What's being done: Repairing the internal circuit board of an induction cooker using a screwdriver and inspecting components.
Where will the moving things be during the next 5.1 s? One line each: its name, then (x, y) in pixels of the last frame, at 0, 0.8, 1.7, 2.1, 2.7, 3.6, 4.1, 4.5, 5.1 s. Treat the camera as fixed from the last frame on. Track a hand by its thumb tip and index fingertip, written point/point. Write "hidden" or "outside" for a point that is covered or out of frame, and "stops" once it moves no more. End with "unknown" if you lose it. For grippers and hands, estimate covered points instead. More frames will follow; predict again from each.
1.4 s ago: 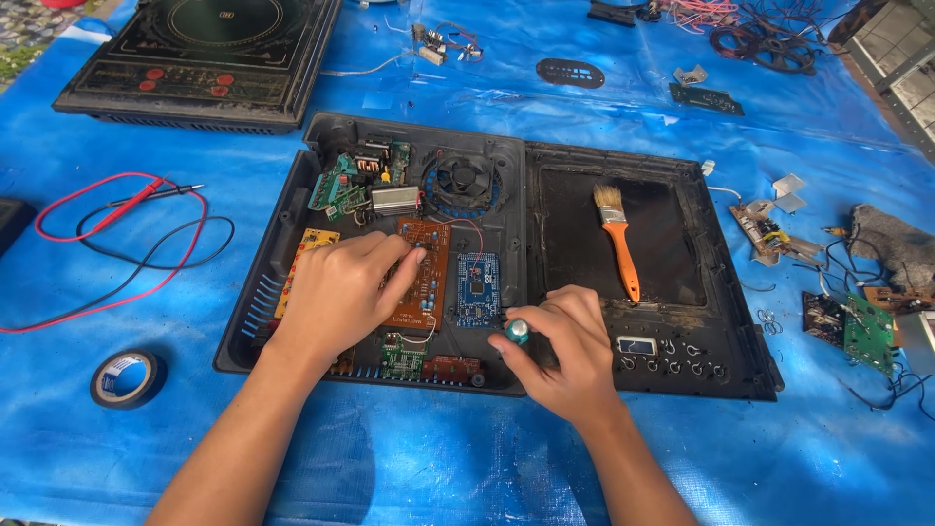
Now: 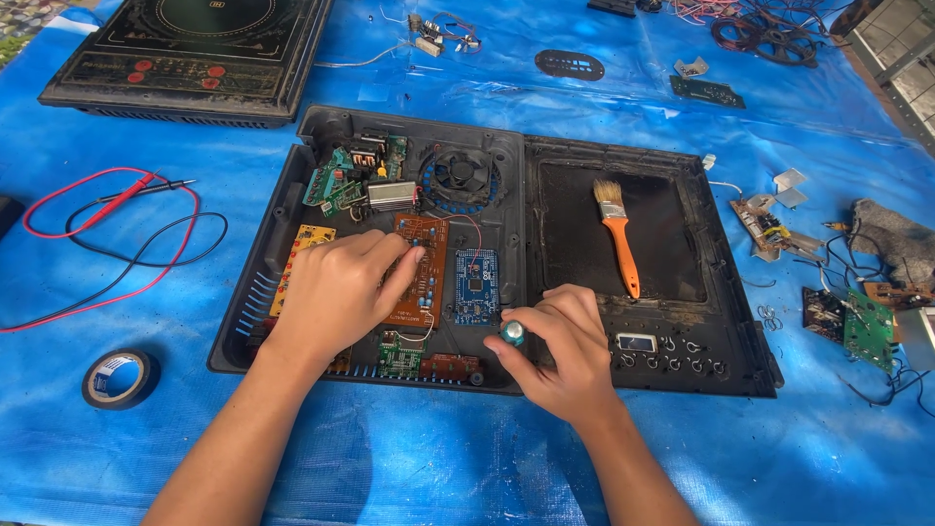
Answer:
left hand: (410, 250)/(399, 265) (409, 249)/(398, 264) (409, 250)/(400, 265) (411, 250)/(400, 264) (413, 252)/(402, 265) (418, 254)/(407, 270) (423, 257)/(412, 271) stops

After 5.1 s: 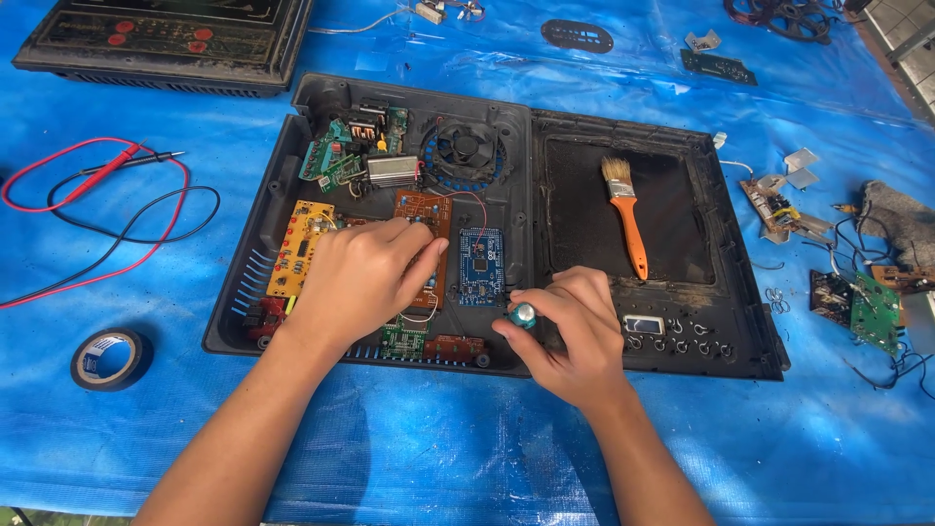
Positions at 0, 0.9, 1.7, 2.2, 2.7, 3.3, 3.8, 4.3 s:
left hand: (431, 238)/(421, 255) (432, 238)/(419, 254) (428, 235)/(413, 254) (430, 237)/(419, 251) (431, 239)/(425, 248) (428, 238)/(420, 247) (420, 235)/(415, 244) (415, 230)/(404, 246)
right hand: (500, 313)/(513, 296) (503, 313)/(515, 294) (504, 307)/(517, 287) (505, 308)/(519, 290) (506, 306)/(517, 289) (508, 309)/(518, 291) (512, 303)/(523, 288) (513, 299)/(528, 282)

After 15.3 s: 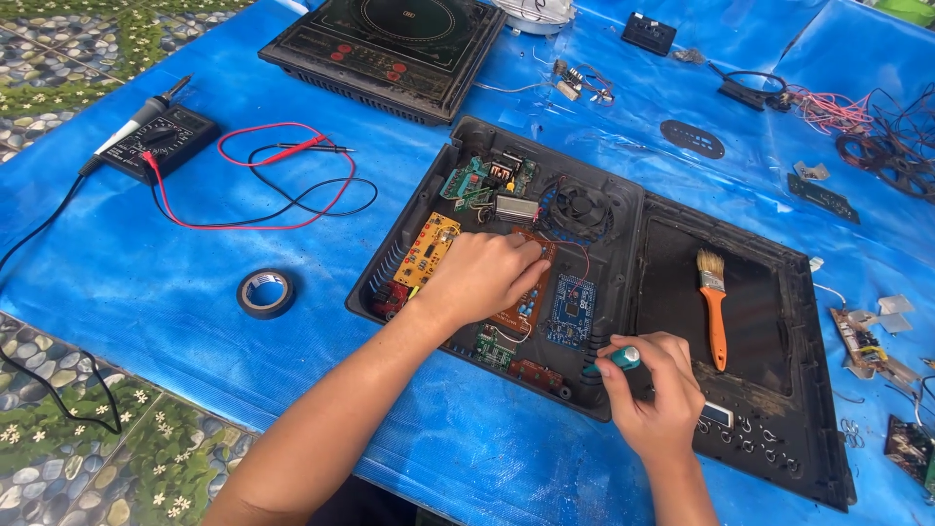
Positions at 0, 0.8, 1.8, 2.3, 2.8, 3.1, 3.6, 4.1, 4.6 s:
small teal screwdriver: (618, 359) (619, 361) (618, 361) (617, 361) (617, 360) (615, 361) (625, 356) (633, 344) (632, 343)
right hand: (600, 361)/(615, 344) (603, 361)/(619, 343) (597, 364)/(611, 347) (596, 365)/(608, 345) (597, 365)/(609, 345) (594, 353)/(606, 340) (608, 345)/(620, 334) (629, 338)/(653, 316) (626, 340)/(651, 318)

